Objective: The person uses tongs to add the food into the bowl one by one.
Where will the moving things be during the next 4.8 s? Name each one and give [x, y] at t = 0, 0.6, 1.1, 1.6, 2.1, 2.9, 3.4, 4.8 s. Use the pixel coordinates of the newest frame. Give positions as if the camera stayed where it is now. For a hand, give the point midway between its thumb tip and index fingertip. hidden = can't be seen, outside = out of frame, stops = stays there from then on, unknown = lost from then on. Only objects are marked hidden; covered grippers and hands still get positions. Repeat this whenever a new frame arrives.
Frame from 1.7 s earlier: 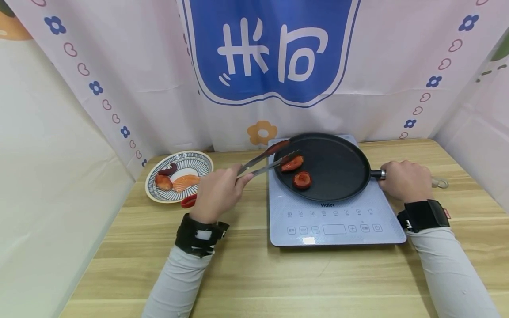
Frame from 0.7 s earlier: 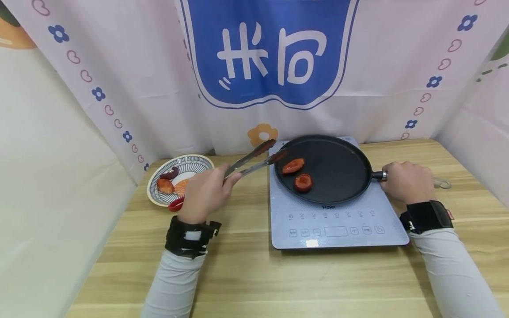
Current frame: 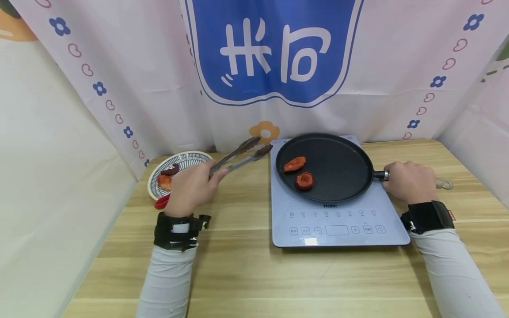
metal tongs with red handle: [225, 166] [211, 166] [200, 166] [193, 167] [187, 169] [175, 174] [169, 177] [157, 187]
left hand: [216, 174] [204, 173] [194, 175] [187, 175] [183, 172] [174, 176] [168, 183] [153, 192]

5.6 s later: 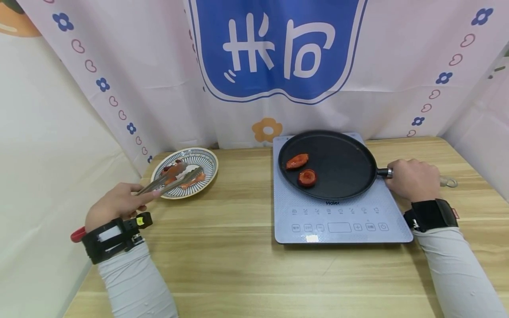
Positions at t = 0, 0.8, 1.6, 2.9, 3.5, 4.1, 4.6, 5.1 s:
metal tongs with red handle: [154, 189] [151, 194] [157, 192] [168, 186] [164, 191] stops
left hand: [148, 192] [138, 195] [144, 195] [165, 192] [155, 196] stops

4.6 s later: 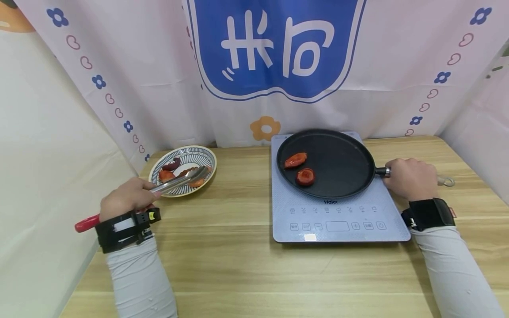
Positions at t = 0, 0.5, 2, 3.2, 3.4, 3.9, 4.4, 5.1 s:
metal tongs with red handle: [161, 187] [159, 188] [160, 184] [176, 176] [178, 176] [182, 175] [188, 173] [198, 170]
orange salmon slice: [194, 178] [195, 177] [202, 168] [221, 163] [223, 163] [227, 163] [234, 162] [245, 161]
left hand: [152, 194] [152, 193] [154, 189] [169, 179] [171, 178] [175, 177] [181, 177] [191, 175]

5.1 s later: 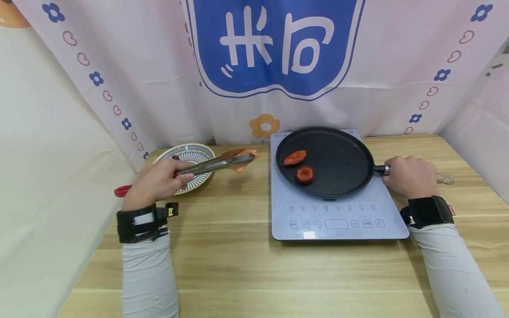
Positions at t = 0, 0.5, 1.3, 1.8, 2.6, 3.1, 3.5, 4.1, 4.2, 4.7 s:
metal tongs with red handle: [196, 168] [203, 167] [215, 164] [224, 162] [237, 159] [242, 155] [251, 151] [259, 149] [261, 150] [266, 151]
orange salmon slice: [244, 159] [250, 158] [261, 157] [268, 154] [281, 147] [287, 143] [293, 139] [297, 135] stops
left hand: [189, 173] [196, 172] [206, 168] [213, 166] [228, 162] [233, 158] [241, 153] [248, 152] [250, 152] [255, 154]

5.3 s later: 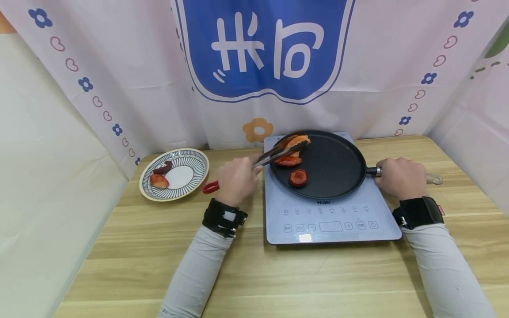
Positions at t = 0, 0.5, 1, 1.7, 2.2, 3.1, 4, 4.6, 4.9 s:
metal tongs with red handle: [266, 159] [268, 160] [268, 160] [265, 155] [256, 151] [241, 147] [208, 149] [178, 159] [170, 163]
left hand: [255, 161] [257, 164] [257, 167] [254, 160] [246, 158] [232, 153] [203, 156] [175, 165] [167, 169]

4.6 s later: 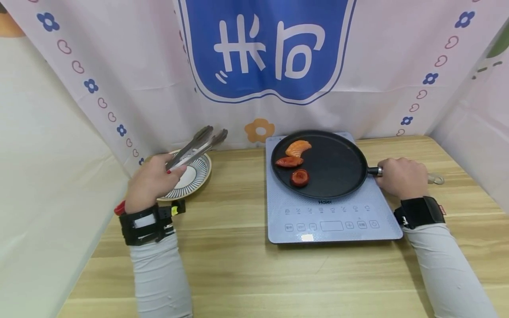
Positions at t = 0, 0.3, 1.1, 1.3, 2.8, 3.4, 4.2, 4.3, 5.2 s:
metal tongs with red handle: [181, 159] [173, 163] [159, 171] [156, 172] [143, 180] [144, 182] [149, 182] [149, 182] [155, 178]
left hand: [178, 165] [170, 168] [157, 182] [155, 181] [138, 194] [137, 196] [140, 196] [140, 195] [149, 188]

